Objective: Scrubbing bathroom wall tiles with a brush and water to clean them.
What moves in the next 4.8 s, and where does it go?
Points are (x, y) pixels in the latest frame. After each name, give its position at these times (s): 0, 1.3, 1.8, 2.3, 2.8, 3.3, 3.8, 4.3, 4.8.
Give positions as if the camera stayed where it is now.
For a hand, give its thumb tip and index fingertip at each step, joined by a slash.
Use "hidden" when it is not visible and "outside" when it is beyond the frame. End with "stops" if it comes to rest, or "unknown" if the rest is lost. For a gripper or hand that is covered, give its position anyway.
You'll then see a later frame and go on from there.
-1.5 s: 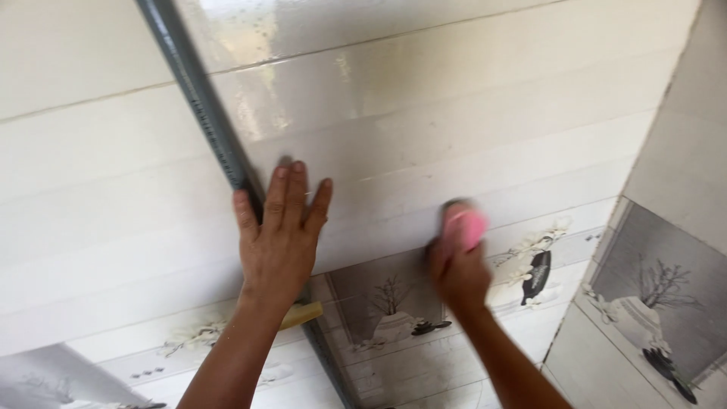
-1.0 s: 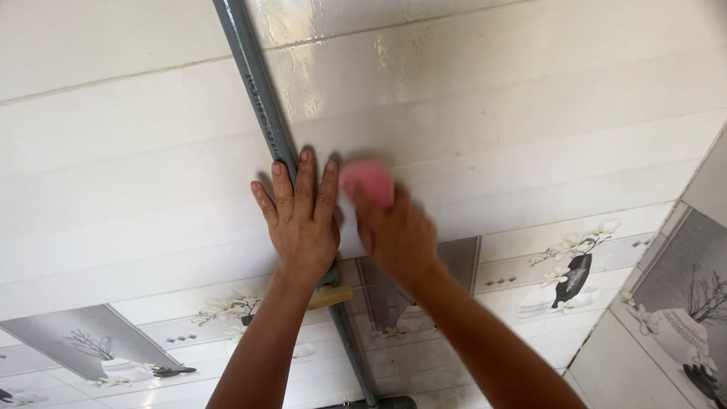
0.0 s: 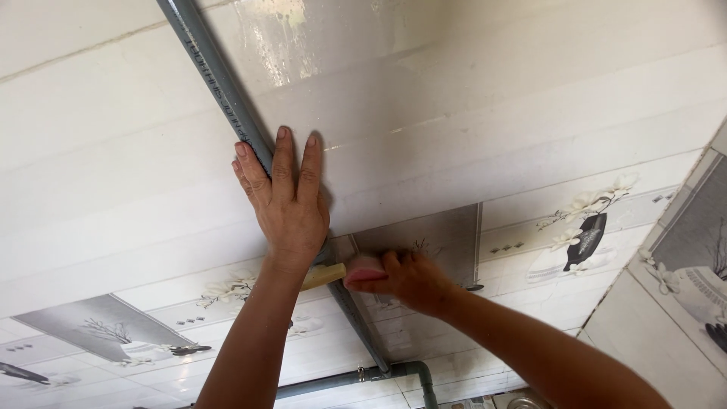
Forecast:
pink scrub brush: (367, 273) (373, 292) (356, 259) (388, 284) (449, 250) (491, 238) (497, 251) (514, 266) (583, 255)
left hand: (301, 174)/(315, 138) (305, 189)/(321, 154) (328, 288)/(303, 255) (351, 290)/(323, 270) (419, 269)/(391, 241) (463, 229)/(436, 176) (444, 230)/(448, 187) (453, 230)/(469, 194) (470, 231)/(505, 203)
right hand: (385, 276)/(347, 275) (392, 291)/(356, 291) (377, 280)/(348, 267) (400, 287)/(376, 281) (465, 259)/(446, 245) (496, 245)/(497, 232) (505, 256)/(496, 239) (516, 276)/(515, 256) (571, 245)/(593, 226)

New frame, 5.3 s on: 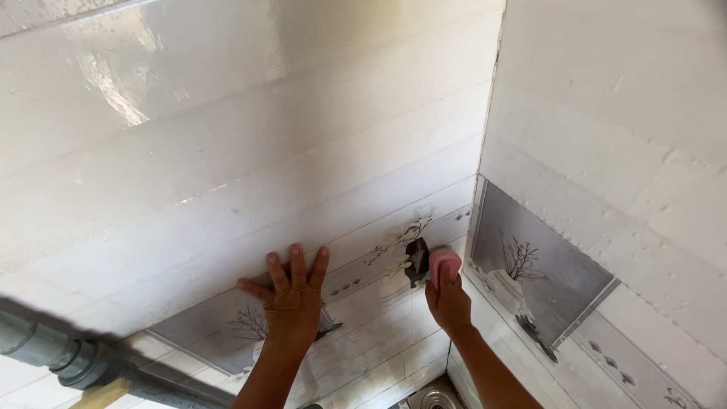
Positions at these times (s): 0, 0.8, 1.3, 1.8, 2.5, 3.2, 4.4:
pink scrub brush: (444, 266) (465, 179) (474, 80) outside outside hidden outside
left hand: (314, 280)/(322, 249) (322, 284)/(322, 249) (343, 182)/(342, 142) (220, 19)/outside outside unknown
right hand: (429, 279)/(447, 255) (440, 200)/(472, 173) (433, 123)/(472, 70) outside outside outside (306, 9)/outside

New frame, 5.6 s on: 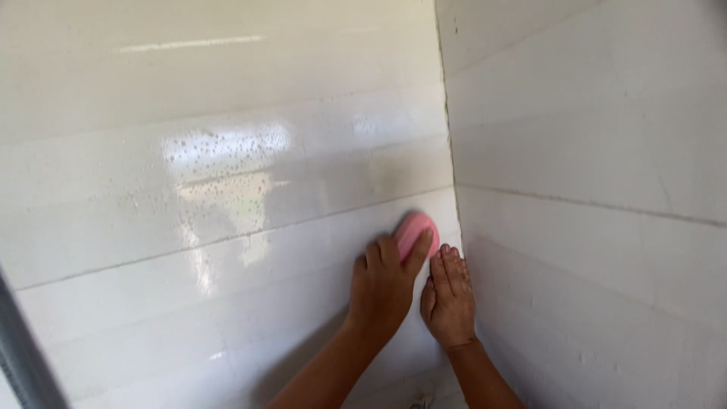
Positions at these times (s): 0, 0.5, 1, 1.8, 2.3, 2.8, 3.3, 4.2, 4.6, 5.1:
pink scrub brush: (416, 237) (372, 209) (387, 353) (410, 261) (408, 208) (406, 154) (395, 122) outside (149, 8) (228, 292)
left hand: (398, 264)/(421, 225) (361, 237)/(379, 199) (377, 385)/(380, 367) (270, 373)/(252, 340) (265, 368)/(236, 338) (257, 377)/(244, 345) (262, 375)/(243, 345) (268, 373)/(248, 347) (256, 376)/(240, 348) (234, 378)/(205, 355)
right hand: (434, 281)/(435, 254) (448, 320)/(450, 290) (392, 338)/(399, 335) (384, 266)/(414, 238) (379, 215)/(411, 181) (378, 167)/(399, 125) (369, 134)/(392, 94) (291, 22)/outside (129, 29)/outside (226, 285)/(222, 255)

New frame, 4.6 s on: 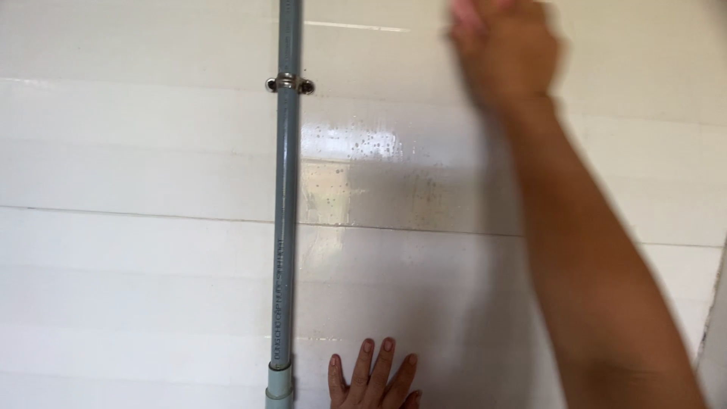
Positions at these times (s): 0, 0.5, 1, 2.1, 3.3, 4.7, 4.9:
pink scrub brush: (475, 11) (447, 302) outside outside outside outside outside
left hand: (417, 394)/(410, 358) (404, 388)/(384, 352) (384, 394)/(378, 367) outside outside outside outside
right hand: (448, 28)/(475, 3) (445, 294)/(450, 262) outside/(444, 397) outside outside outside outside

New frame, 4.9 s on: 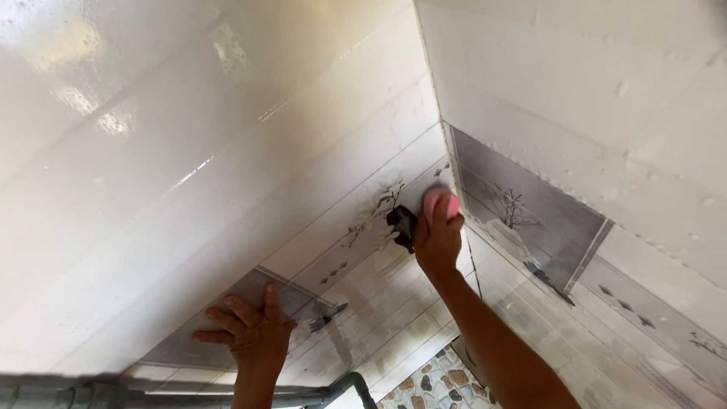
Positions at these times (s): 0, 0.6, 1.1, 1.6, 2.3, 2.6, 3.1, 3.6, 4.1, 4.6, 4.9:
pink scrub brush: (441, 206) (427, 164) (439, 195) (456, 218) (451, 227) (439, 183) (456, 200) (448, 202) (447, 224) (452, 253) (417, 289)
left hand: (300, 321)/(264, 287) (295, 320)/(259, 287) (295, 317)/(259, 287) (305, 314)/(272, 286) (315, 315)/(294, 282) (315, 317)/(296, 284) (317, 316)/(303, 287) (312, 317)/(304, 290) (308, 318)/(308, 303) (317, 338)/(314, 320) (325, 338)/(324, 316)
right hand: (421, 213)/(444, 189) (403, 180)/(422, 150) (417, 208)/(439, 180) (438, 223)/(465, 205) (438, 226)/(467, 216) (419, 200)/(440, 179) (441, 212)/(463, 194) (430, 214)/(450, 194) (432, 231)/(460, 216) (441, 252)/(469, 244) (418, 290)/(445, 283)

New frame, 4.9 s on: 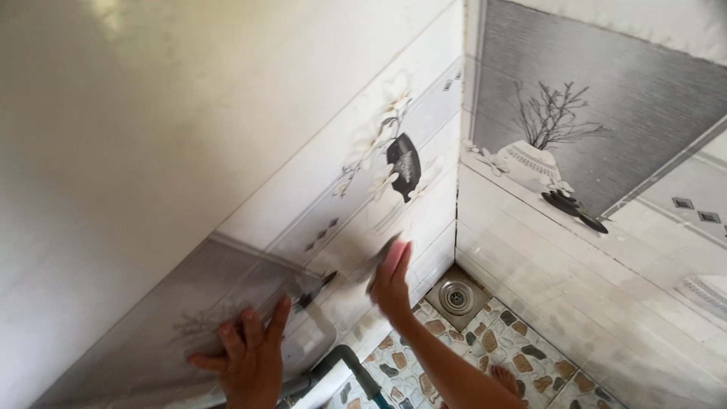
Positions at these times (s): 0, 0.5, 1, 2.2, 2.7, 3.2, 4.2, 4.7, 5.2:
pink scrub brush: (394, 257) (450, 299) (446, 319) (322, 310) (308, 301) (323, 309) (369, 240) (355, 232) (385, 229)
left hand: (284, 330)/(279, 303) outside/(272, 388) outside (309, 376)/(303, 373) (295, 340)/(276, 340) (293, 337)/(271, 336) (290, 333)/(269, 330) stops
right hand: (395, 257)/(425, 246) (439, 310)/(463, 289) (433, 330)/(438, 319) (322, 319)/(336, 299) (331, 272)/(338, 260) (319, 310)/(316, 298) (357, 258)/(371, 241) (347, 248)/(351, 231) (375, 246)/(382, 226)

